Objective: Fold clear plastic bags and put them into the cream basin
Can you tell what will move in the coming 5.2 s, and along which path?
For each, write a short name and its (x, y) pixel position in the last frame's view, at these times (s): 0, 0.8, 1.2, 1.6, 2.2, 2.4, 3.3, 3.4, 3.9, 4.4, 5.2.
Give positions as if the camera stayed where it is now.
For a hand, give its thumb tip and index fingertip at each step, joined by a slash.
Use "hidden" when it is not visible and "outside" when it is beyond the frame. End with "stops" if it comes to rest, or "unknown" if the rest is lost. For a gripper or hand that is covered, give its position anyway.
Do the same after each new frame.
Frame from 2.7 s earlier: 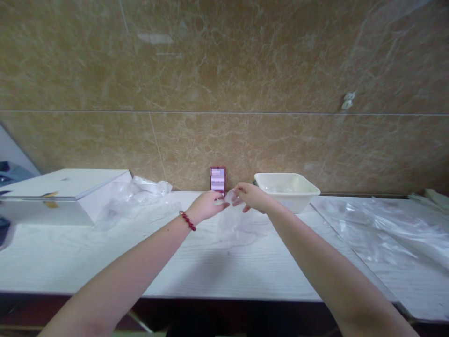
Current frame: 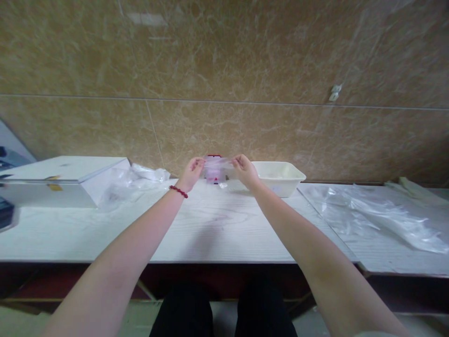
clear plastic bag: (217, 174) (212, 205) (213, 206) (219, 208) (218, 205) (218, 205) (215, 207) (216, 207) (213, 220) stops
left hand: (203, 162)/(204, 163) (203, 221)/(205, 222) (201, 209)/(202, 213) (203, 202)/(203, 198) (203, 202)/(200, 197) (202, 202)/(200, 197) (213, 218)/(217, 208) (211, 220)/(214, 207) (192, 241)/(194, 216) (202, 262)/(204, 232) (203, 223)/(201, 209)
right hand: (233, 161)/(232, 163) (226, 220)/(224, 221) (226, 225)/(224, 222) (229, 195)/(226, 191) (225, 176)/(219, 165) (224, 175)/(219, 164) (219, 214)/(220, 203) (220, 214)/(221, 202) (238, 222)/(241, 208) (230, 243)/(229, 226) (216, 220)/(217, 207)

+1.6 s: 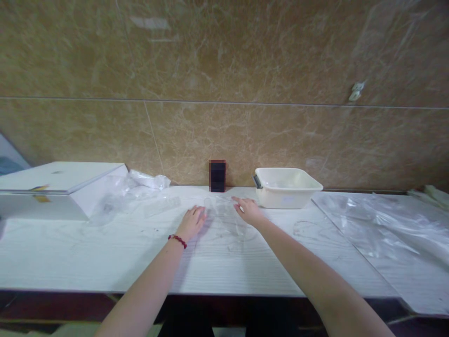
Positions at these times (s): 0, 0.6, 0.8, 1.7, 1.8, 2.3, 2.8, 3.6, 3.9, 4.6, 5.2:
clear plastic bag: (223, 221) (222, 217) (222, 217) (219, 220) (220, 220) (217, 237) (217, 237) (214, 238) (213, 235) (220, 233) (219, 238)
left hand: (205, 214)/(206, 209) (205, 214)/(203, 207) (205, 214)/(203, 207) (217, 234)/(221, 221) (215, 236)/(218, 220) (193, 264)/(196, 231) (205, 294)/(207, 253) (206, 241)/(204, 222) (203, 216)/(202, 206) (229, 246)/(234, 230) (226, 215)/(227, 214)
right hand: (235, 207)/(232, 201) (230, 184)/(224, 171) (228, 183)/(223, 170) (224, 229)/(224, 216) (225, 229)/(226, 214) (247, 240)/(249, 221) (238, 270)/(237, 245) (220, 236)/(221, 220) (227, 212)/(227, 204) (244, 215)/(243, 215) (234, 222)/(230, 212)

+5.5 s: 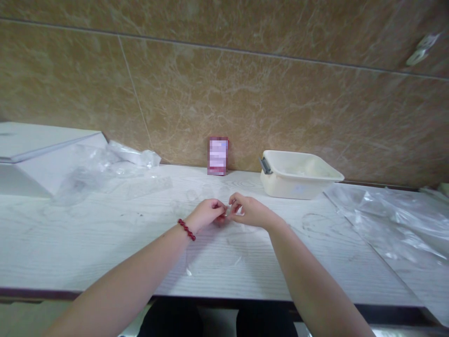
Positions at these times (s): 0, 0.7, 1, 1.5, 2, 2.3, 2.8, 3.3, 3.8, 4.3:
clear plastic bag: (217, 232) (215, 232) (214, 231) (212, 230) (211, 230) (208, 227) (209, 227) (207, 223) stops
left hand: (227, 209)/(227, 212) (222, 219)/(222, 217) (197, 210)/(197, 208) (179, 203)/(178, 203) (187, 209)/(188, 195) (194, 196)/(194, 186) (192, 206)/(196, 187) (195, 208)/(203, 187) (189, 198)/(194, 194) (188, 208)/(192, 201)
right hand: (232, 215)/(230, 206) (240, 231)/(231, 215) (243, 232)/(231, 214) (242, 231)/(231, 214) (227, 226)/(220, 215) (225, 229)/(218, 213) (225, 225)/(219, 211) (211, 203)/(212, 196) (213, 207)/(202, 201) (216, 205)/(208, 201)

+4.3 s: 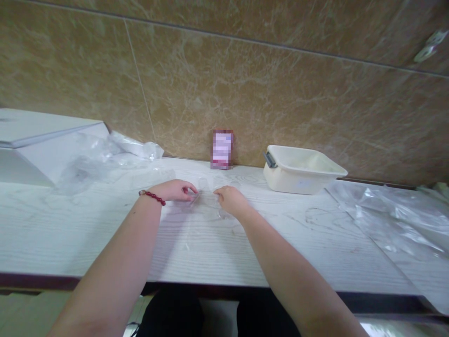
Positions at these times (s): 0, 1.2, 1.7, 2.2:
right hand: (221, 197)/(213, 193) (217, 198)/(215, 196) (223, 245)/(221, 245) (224, 233)/(221, 232)

